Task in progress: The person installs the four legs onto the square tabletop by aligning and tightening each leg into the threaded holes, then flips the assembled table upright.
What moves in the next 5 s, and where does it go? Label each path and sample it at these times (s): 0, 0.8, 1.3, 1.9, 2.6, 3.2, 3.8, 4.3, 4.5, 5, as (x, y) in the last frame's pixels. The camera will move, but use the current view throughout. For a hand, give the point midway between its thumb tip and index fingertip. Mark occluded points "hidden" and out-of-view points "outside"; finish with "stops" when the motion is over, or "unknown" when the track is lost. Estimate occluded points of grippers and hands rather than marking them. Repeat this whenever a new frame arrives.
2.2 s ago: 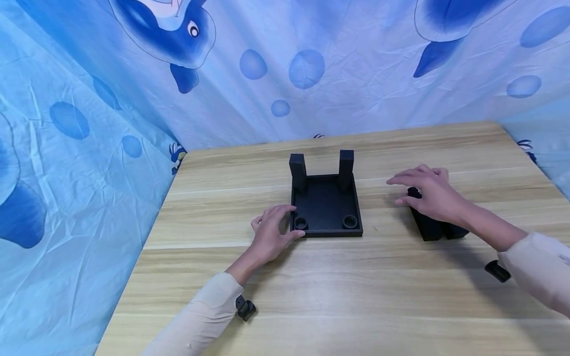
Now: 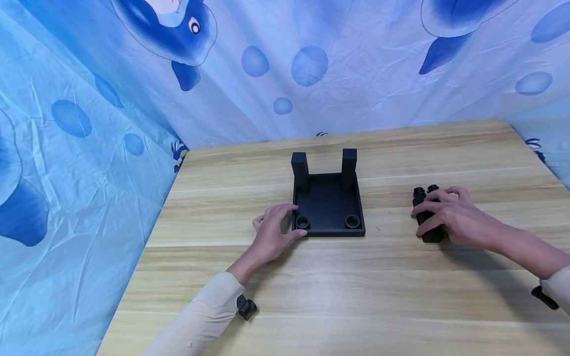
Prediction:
black square table leg: (428, 217) (421, 215) (415, 212) (396, 208) (381, 206) (362, 209) (356, 206) stops
right hand: (432, 228) (421, 217) (414, 210) (399, 206) (383, 201) (366, 202) (357, 199) (351, 206) (348, 204) (350, 201)

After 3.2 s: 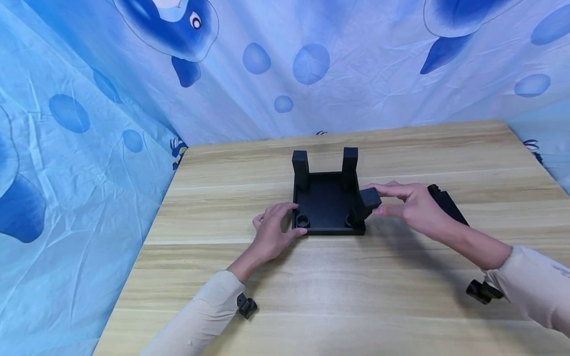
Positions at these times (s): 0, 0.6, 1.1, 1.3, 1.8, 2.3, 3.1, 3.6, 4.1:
right hand: (367, 201) (358, 198) (352, 204) (349, 203) (351, 200) (353, 205) (353, 200) (356, 206) (355, 204)

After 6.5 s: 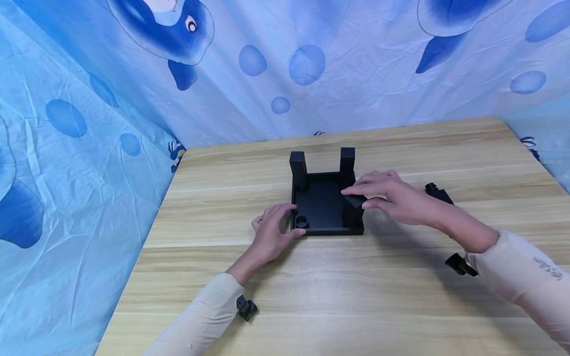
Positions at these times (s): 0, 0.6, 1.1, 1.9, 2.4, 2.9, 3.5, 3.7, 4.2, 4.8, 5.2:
black square table leg: (441, 199) (441, 199) (441, 199) (441, 199) (441, 199) (441, 199) (445, 211) (444, 211) (430, 209) (416, 194) (406, 185)
right hand: (350, 201) (348, 204) (351, 202) (396, 200) (418, 203) (451, 205) (449, 221) (448, 219) (435, 212) (415, 193) (408, 180)

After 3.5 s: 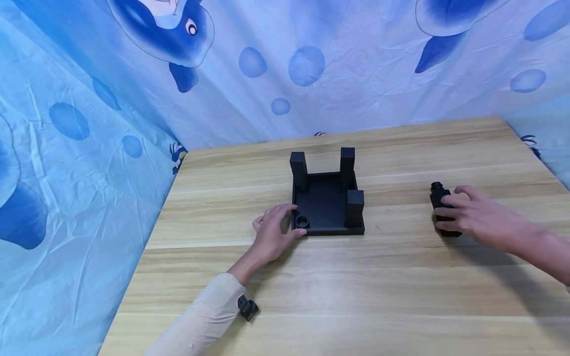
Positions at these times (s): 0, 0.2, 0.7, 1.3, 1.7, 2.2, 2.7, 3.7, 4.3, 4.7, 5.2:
black square table leg: (444, 211) (443, 212) (428, 211) (408, 199) (397, 191) (382, 184) (361, 177) (316, 183) (293, 205) stops
right hand: (449, 220) (448, 219) (436, 212) (415, 193) (408, 180) (392, 172) (368, 165) (319, 174) (292, 196) (289, 201) (290, 200)

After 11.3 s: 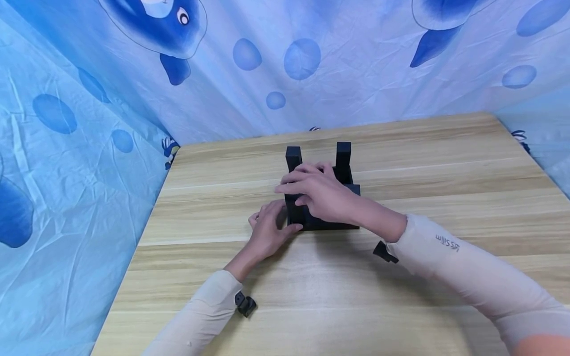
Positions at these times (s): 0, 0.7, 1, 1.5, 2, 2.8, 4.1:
left hand: (294, 213) (294, 214) (294, 215) (294, 214) (277, 208) (277, 198) (273, 198)
right hand: (284, 195) (281, 203) (281, 204) (284, 202) (318, 178) (353, 187) (360, 192)

